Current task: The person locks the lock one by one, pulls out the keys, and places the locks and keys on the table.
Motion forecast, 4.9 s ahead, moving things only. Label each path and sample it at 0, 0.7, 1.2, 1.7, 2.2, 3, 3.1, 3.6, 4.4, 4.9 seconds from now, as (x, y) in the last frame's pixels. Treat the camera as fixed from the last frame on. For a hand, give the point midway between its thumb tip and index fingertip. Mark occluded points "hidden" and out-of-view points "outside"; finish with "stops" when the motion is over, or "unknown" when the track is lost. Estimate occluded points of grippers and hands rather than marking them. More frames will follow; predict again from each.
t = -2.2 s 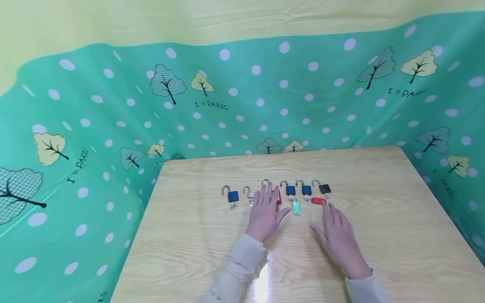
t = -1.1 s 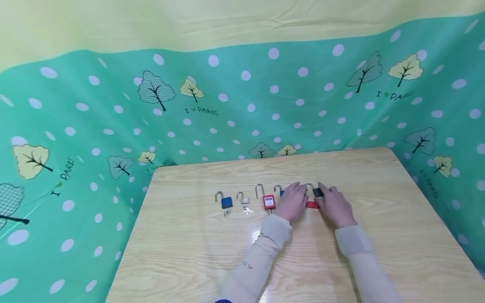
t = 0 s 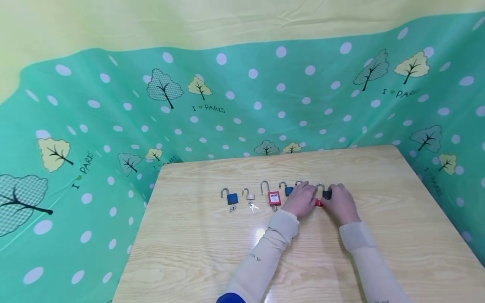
black padlock: (327, 194) (318, 200) (313, 200) (304, 200) stops
left hand: (316, 193) (312, 189) (305, 189) (299, 188) (297, 186) (302, 187) (302, 187) (303, 186) (304, 188) (306, 189)
right hand: (325, 197) (315, 203) (312, 202) (305, 202) stops

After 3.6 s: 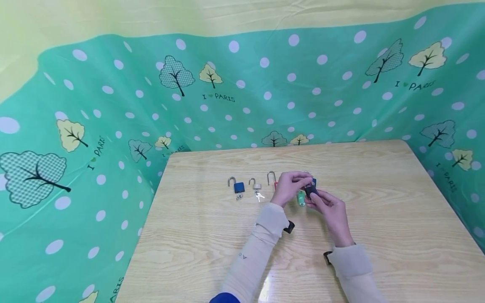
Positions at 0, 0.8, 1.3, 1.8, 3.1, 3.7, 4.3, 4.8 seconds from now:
black padlock: (311, 190) (311, 190) (312, 190) (312, 189) (313, 191) (315, 189) (322, 188) (323, 187)
left hand: (311, 178) (312, 179) (314, 181) (314, 180) (316, 183) (318, 180) stops
right hand: (311, 193) (311, 192) (312, 192) (314, 191) (315, 190) (316, 190) (320, 190) (324, 195)

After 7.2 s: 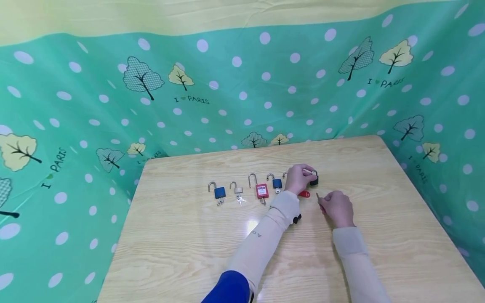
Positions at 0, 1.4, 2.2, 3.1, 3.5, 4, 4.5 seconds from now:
left hand: (315, 175) (307, 173) (292, 182) (292, 182) (295, 179) (295, 178) (291, 177)
right hand: (320, 205) (311, 193) (295, 189) (295, 194) (296, 191) (294, 190) (289, 190)

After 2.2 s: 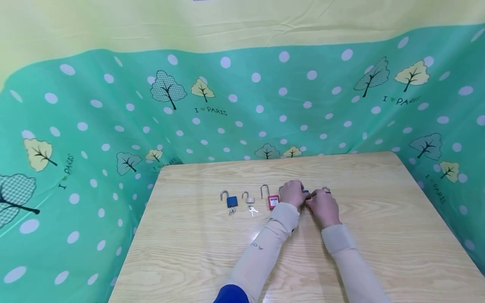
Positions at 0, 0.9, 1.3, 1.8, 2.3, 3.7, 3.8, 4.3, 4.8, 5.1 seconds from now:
right hand: (307, 200) (308, 205) (309, 202) (307, 201) (303, 201) (296, 201) (296, 201) (298, 200) (299, 200) (302, 198)

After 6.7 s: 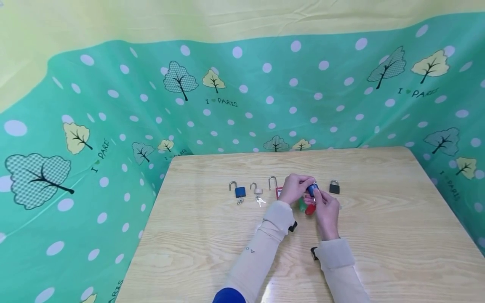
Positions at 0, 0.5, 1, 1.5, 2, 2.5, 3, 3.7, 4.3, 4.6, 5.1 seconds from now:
blue padlock: (313, 189) (318, 188) (319, 187) (317, 185) (318, 186) (310, 179) (313, 187) (313, 189) (313, 191) stops
key with red tag: (310, 208) (315, 207) (323, 209) (322, 205) (323, 207) (327, 208) (326, 208) (322, 210) (322, 210) (322, 210) (323, 214)
right hand: (314, 190) (318, 188) (321, 193) (321, 196) (321, 197) (326, 200) (324, 202) (321, 209) stops

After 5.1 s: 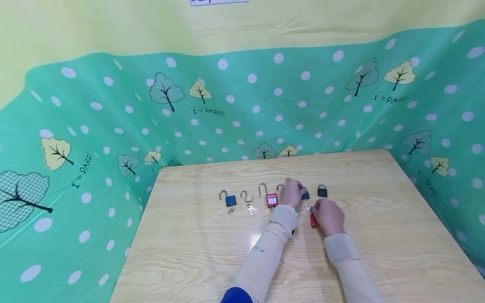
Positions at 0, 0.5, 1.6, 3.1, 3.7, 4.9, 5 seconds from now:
left hand: (305, 191) (292, 183) (287, 188) (289, 191) (289, 190) (291, 182) (291, 182)
right hand: (313, 213) (310, 206) (291, 200) (289, 207) (287, 205) (288, 199) (288, 199)

